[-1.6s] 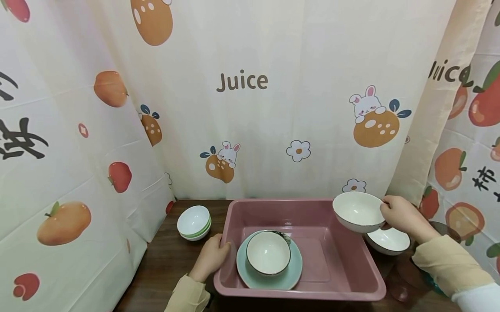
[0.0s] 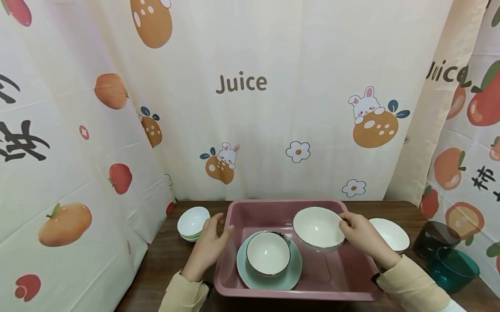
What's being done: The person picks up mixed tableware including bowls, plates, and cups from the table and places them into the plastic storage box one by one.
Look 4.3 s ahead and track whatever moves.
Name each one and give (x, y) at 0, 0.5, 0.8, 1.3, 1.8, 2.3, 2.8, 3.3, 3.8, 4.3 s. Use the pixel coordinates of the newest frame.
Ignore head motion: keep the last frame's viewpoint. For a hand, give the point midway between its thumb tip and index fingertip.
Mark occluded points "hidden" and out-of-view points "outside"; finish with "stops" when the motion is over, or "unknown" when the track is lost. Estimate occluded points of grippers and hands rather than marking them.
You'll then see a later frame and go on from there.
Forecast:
cream ceramic bowl with speckled rim: (320, 229) (313, 231) (309, 232) (305, 235) (303, 236) (294, 235) (276, 233) (270, 243) (270, 247) (269, 249)
left hand: (228, 222) (255, 211) (276, 216) (290, 226) (285, 229) (276, 226) (259, 222) (255, 227) (258, 232) (258, 233)
right hand: (339, 223) (333, 223) (328, 225) (322, 227) (319, 227) (333, 220) (359, 231) (360, 242) stops

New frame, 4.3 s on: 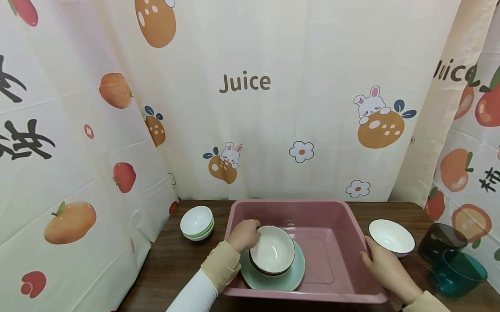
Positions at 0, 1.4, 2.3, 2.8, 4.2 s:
left hand: (261, 233) (260, 236) (259, 225) (236, 218) (230, 247)

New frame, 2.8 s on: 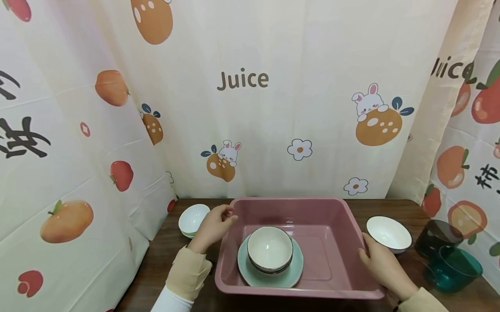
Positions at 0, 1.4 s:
left hand: (235, 216) (229, 245)

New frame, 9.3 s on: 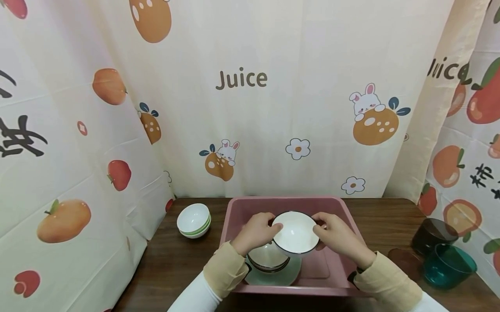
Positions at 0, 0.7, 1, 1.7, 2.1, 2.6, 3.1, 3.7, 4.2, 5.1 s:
white bowl with dark rim: (295, 233) (291, 231) (280, 225) (267, 238) (268, 243) stops
left hand: (281, 229) (271, 226) (263, 220) (256, 224) (259, 227) (261, 229) (261, 229) (258, 232) (257, 233) (221, 198)
right hand: (312, 227) (310, 224) (329, 224) (362, 230) (362, 244) (363, 250) stops

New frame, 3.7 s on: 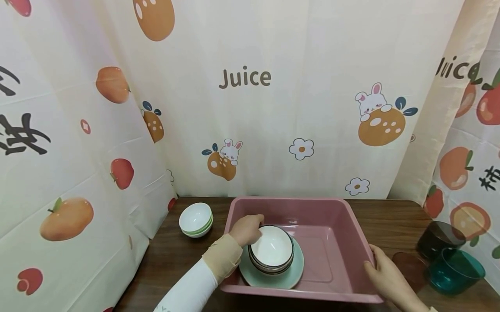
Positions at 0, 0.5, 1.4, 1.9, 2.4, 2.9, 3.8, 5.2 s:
small white plastic bowl: (195, 218) (195, 218) (195, 218) (195, 218) (195, 218) (196, 218) (195, 218) (203, 206)
left hand: (261, 232) (260, 233) (224, 198) (185, 201) (174, 215) (181, 223) (177, 227) (184, 210)

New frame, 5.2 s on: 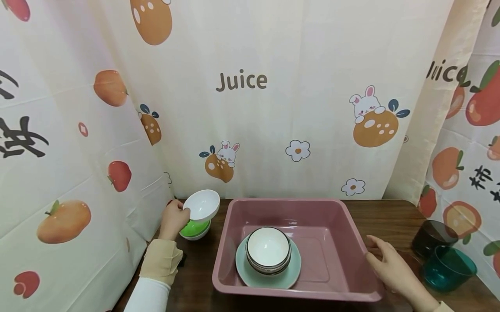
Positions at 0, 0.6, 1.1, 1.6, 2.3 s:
small white plastic bowl: (202, 206) (222, 208) (243, 216) (262, 226) (268, 232)
left hand: (182, 212) (202, 211) (222, 216) (240, 224) (248, 228)
right hand: (367, 245) (343, 218) (305, 208) (284, 215) (281, 225)

